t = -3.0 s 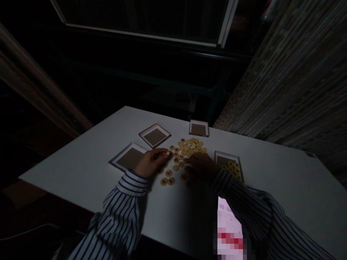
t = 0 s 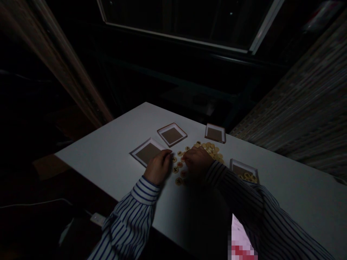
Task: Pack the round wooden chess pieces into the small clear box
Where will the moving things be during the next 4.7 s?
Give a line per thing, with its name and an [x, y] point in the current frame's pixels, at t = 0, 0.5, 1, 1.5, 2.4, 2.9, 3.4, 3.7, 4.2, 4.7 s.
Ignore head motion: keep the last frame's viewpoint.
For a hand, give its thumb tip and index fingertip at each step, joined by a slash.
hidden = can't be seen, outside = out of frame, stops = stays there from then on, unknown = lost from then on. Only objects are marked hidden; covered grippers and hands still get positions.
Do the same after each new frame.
left hand: [171, 156]/[173, 152] [176, 159]/[178, 156] [180, 163]/[181, 156] [192, 168]/[192, 160] [193, 168]/[190, 169] [193, 169]/[190, 168] [204, 156]/[203, 154] [210, 151]/[209, 150] [208, 152]/[205, 153] [208, 150]/[207, 150]
right hand: [186, 161]/[185, 160] [190, 172]/[189, 170] [189, 164]/[188, 161] [193, 162]/[192, 158] [223, 154]/[222, 152] [224, 155]/[224, 154] [231, 151]/[229, 150] [238, 150]/[235, 149] [238, 151]/[235, 149] [235, 151]/[232, 150]

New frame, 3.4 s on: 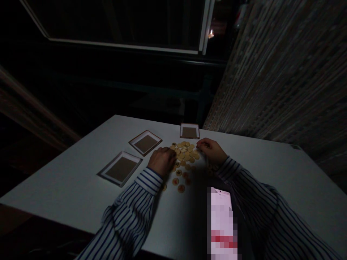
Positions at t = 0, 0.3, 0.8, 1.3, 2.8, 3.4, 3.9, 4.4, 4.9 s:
round wooden chess piece: hidden hidden hidden hidden [181, 152] [187, 155] [196, 161] [207, 167] [209, 163]
left hand: [175, 158]/[176, 156] [181, 151]/[182, 151] [181, 152]/[179, 155] [180, 151]/[181, 150] [180, 152]/[181, 149] [186, 155]/[188, 152] [198, 161]/[199, 157] [208, 169]/[209, 164] [211, 165]/[211, 161]
right hand: [199, 147]/[197, 146] [205, 144]/[203, 144] [205, 145]/[203, 144] [202, 146]/[201, 145] [184, 157]/[181, 151] [189, 158]/[187, 154] [199, 164]/[197, 159] [215, 170]/[212, 165] [225, 168]/[223, 164]

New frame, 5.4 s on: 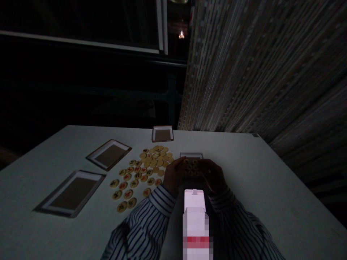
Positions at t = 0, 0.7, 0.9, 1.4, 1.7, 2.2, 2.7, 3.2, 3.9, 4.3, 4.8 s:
left hand: [187, 163]/[187, 158] [184, 162]/[184, 158] [183, 161]/[185, 157] [181, 160]/[183, 158] [183, 161]/[183, 158] [181, 160]/[182, 158] [181, 160]/[183, 159] [180, 166]/[181, 162] [182, 168]/[185, 168] stops
right hand: [200, 166]/[198, 164] [187, 160]/[185, 159] [188, 160]/[185, 160] [187, 160]/[184, 158] [188, 160]/[184, 158] [186, 161]/[182, 157] [184, 165]/[182, 159] [193, 160]/[192, 153] [191, 162]/[191, 158] stops

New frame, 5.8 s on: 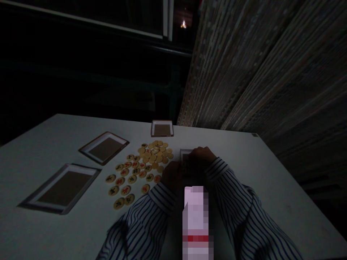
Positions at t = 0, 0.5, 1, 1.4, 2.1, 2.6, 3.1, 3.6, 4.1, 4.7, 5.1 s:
left hand: [182, 166]/[183, 166] [182, 165]/[182, 166] [182, 165]/[183, 167] [182, 165]/[183, 166] [182, 167]/[183, 164] [186, 175]/[189, 169] [185, 175]/[188, 170] stops
right hand: [191, 158]/[192, 159] [191, 159]/[192, 159] [190, 160]/[190, 159] [190, 160]/[191, 160] [202, 159]/[198, 154] [208, 172]/[207, 162] [205, 177]/[200, 164] stops

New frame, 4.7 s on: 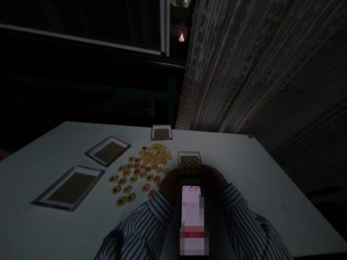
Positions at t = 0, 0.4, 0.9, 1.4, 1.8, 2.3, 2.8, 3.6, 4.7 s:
left hand: [182, 176]/[184, 170] [181, 176]/[183, 170] [182, 176]/[184, 171] [182, 176]/[185, 170] [184, 180]/[184, 179] [187, 189]/[189, 189] [176, 197]/[178, 194] [126, 166]/[131, 163] [124, 155]/[128, 151]
right hand: [201, 174]/[195, 166] [202, 175]/[197, 166] [201, 175]/[196, 168] [203, 174]/[201, 166] [208, 171]/[206, 170] [208, 170]/[207, 170] [195, 171]/[194, 168] [172, 162]/[171, 161] [143, 151]/[142, 149]

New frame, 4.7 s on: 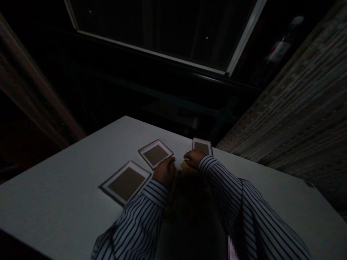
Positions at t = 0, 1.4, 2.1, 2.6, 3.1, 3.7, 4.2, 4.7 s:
round wooden chess piece: hidden [191, 156] [206, 166] [217, 173] [230, 180] [237, 182] [233, 183] [234, 179]
left hand: [173, 163]/[175, 159] [176, 161]/[177, 157] [202, 171]/[200, 167] [219, 178]/[214, 174] [230, 183]/[226, 179] [239, 185]/[236, 181] [234, 185]/[234, 184] [227, 190]/[226, 184]
right hand: [186, 162]/[184, 158] [191, 159]/[190, 154] [209, 173]/[205, 163] [220, 181]/[218, 170] [232, 189]/[229, 177] [239, 189]/[237, 180] [233, 189]/[229, 181] [235, 186]/[231, 175]

